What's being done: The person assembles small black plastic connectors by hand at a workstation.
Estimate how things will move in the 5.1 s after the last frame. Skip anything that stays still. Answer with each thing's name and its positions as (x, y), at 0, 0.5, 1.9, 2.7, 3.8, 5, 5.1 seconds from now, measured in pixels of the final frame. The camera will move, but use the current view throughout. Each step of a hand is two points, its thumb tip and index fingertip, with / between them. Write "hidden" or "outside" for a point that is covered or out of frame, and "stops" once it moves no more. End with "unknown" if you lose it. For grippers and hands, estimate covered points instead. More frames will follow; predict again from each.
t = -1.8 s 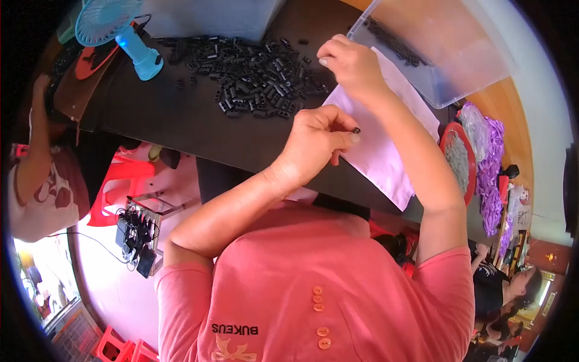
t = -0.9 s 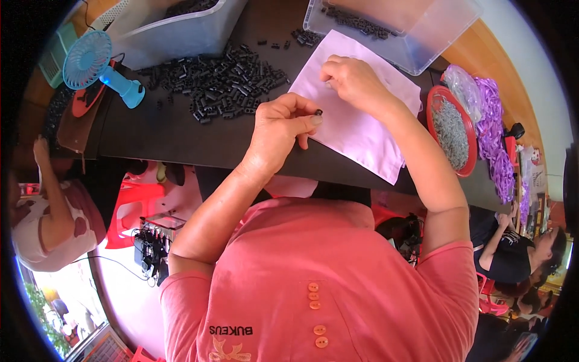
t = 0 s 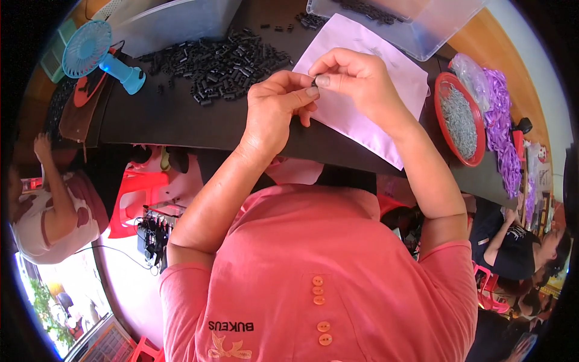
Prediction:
small black plastic connector body: (314, 84) (315, 84) (314, 82) (329, 74) hidden hidden hidden
small black plastic connector insert: (315, 81) (315, 82) hidden (329, 69) hidden hidden hidden
left hand: (314, 88)/(311, 86) (315, 89)/(313, 87) (316, 90)/(313, 84) (322, 74)/(325, 75) outside (351, 45)/(350, 50) (352, 46)/(351, 51)
right hand: (321, 80)/(316, 79) (321, 76)/(315, 74) (325, 80)/(320, 73) (324, 83)/(328, 67) (368, 42)/(365, 38) (365, 56)/(362, 61) (363, 56)/(359, 62)

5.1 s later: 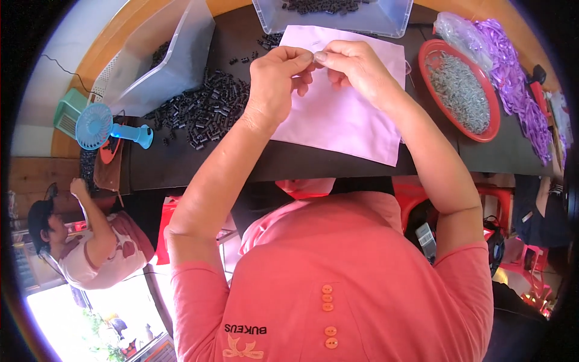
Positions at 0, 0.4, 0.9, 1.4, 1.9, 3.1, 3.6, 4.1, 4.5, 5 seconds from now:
small black plastic connector body: hidden hidden hidden hidden hidden (309, 84) (311, 79) (311, 81) (307, 81) (320, 101)
left hand: (307, 54)/(311, 59) (301, 69)/(303, 74) (300, 83)/(306, 87) (249, 93)/(247, 90) (245, 87)/(243, 77) (309, 91)/(302, 87) (308, 84)/(310, 82) (304, 83)/(310, 81) (303, 84)/(308, 79) (315, 107)/(315, 100)
right hand: (320, 59)/(323, 66) (314, 70)/(316, 76) (313, 83)/(305, 77) (313, 89)/(311, 86) (315, 95)/(312, 91) (314, 74)/(310, 68) (317, 71)/(313, 67) (318, 68)/(314, 66) (314, 75)/(313, 74) (321, 74)/(310, 68)

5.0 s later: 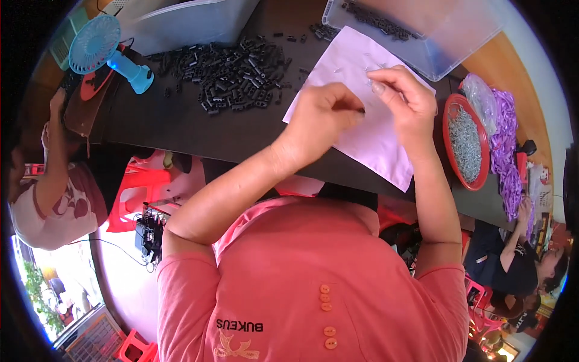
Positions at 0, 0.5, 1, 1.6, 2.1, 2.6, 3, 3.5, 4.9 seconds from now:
small black plastic connector body: (363, 112) (360, 129) (361, 128) (350, 110) (341, 101) (341, 106) (341, 104) (334, 95) hidden
small black plastic connector insert: hidden hidden hidden (356, 79) (344, 98) (341, 96) (339, 94) (336, 92) hidden
left hand: (357, 115)/(357, 109) (357, 133)/(357, 127) (356, 135)/(356, 127) (347, 115)/(349, 113) (339, 104)/(339, 101) (338, 111)/(336, 107) (337, 108)/(336, 106) (331, 98)/(332, 101) (309, 46)/(308, 53)
right hand: (376, 89)/(371, 80) (318, 71)/(310, 69) (312, 72)/(306, 72) (363, 79)/(356, 80) (351, 97)/(346, 92) (347, 110)/(342, 101) (351, 104)/(343, 95) (345, 100)/(343, 93) (342, 105)/(355, 83)

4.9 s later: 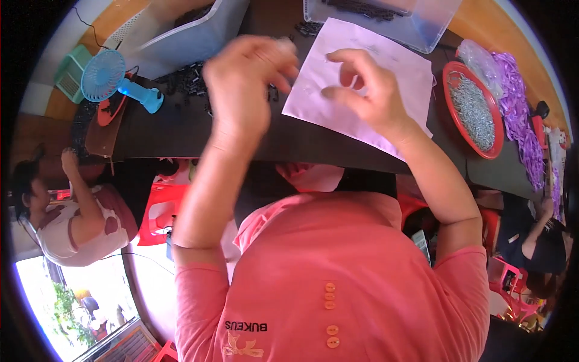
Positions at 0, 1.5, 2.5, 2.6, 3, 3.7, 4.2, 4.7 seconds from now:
small black plastic connector body: hidden hidden hidden hidden hidden (335, 78) (332, 87) (346, 107)
left hand: (282, 43)/(285, 49) (323, 48)/(317, 44) (251, 106)/(250, 102) (253, 109)/(252, 103) (273, 95)/(273, 85) (326, 78)/(335, 81) (327, 84)/(335, 88) (339, 111)/(344, 107)
right hand: (331, 90)/(337, 67) (361, 53)/(362, 54) (344, 74)/(345, 71) (343, 76)/(343, 73) (341, 79)/(341, 76) (347, 77)/(345, 71) (346, 87)/(333, 80) (312, 70)/(306, 65)

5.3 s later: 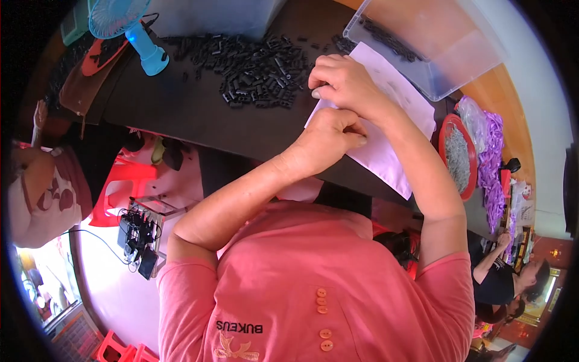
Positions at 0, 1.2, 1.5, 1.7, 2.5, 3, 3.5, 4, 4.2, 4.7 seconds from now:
small black plastic connector body: (365, 137) (357, 110) (361, 112) (366, 112) (362, 115) (362, 106) (362, 108) hidden hidden hidden
small black plastic connector insert: hidden (363, 107) (371, 108) (376, 108) (369, 104) (364, 102) (363, 101) hidden hidden hidden
left hand: (362, 140)/(363, 136) (354, 112)/(353, 108) (355, 116)/(355, 110) (360, 114)/(359, 110) (355, 112)/(354, 115) (356, 108)/(355, 109) (354, 96)/(359, 104) (368, 106)/(367, 118) (370, 100)/(367, 108) (349, 17)/(345, 9)
right hand: (319, 90)/(319, 85) (375, 111)/(368, 105) (380, 111)/(373, 101) (382, 111)/(377, 98) (370, 119)/(365, 107) (372, 112)/(370, 91) (354, 112)/(370, 103) (354, 117)/(377, 112) (353, 116)/(370, 98) (417, 78)/(416, 76)

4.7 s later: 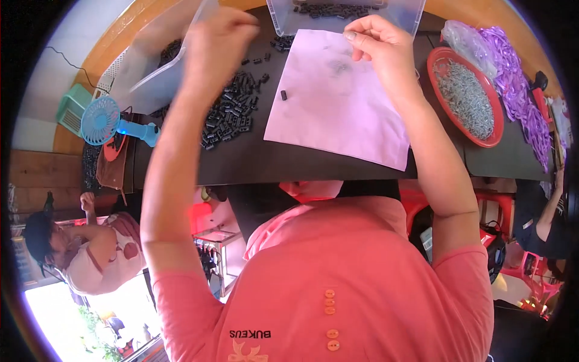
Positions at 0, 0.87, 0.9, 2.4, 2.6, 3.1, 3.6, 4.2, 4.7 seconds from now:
small black plastic connector body: (284, 95) (284, 95) (284, 95) (292, 87) (290, 82) (296, 86) (304, 90) (301, 114) (299, 109)
left hand: (246, 28)/(242, 23) (311, 36)/(312, 36) (309, 38)/(310, 37) (291, 94)/(292, 84) (286, 88)/(290, 80) (283, 85)/(290, 83) (301, 94)/(305, 95) (298, 119)/(300, 114) (295, 116)/(297, 111)
right hand: (346, 35)/(346, 33) (332, 49)/(328, 43) (327, 46)/(322, 42) (307, 78)/(304, 77) (305, 82)/(304, 83) (303, 87)/(304, 86) (307, 88)/(306, 87) (299, 101)/(294, 96) (269, 80)/(267, 75)

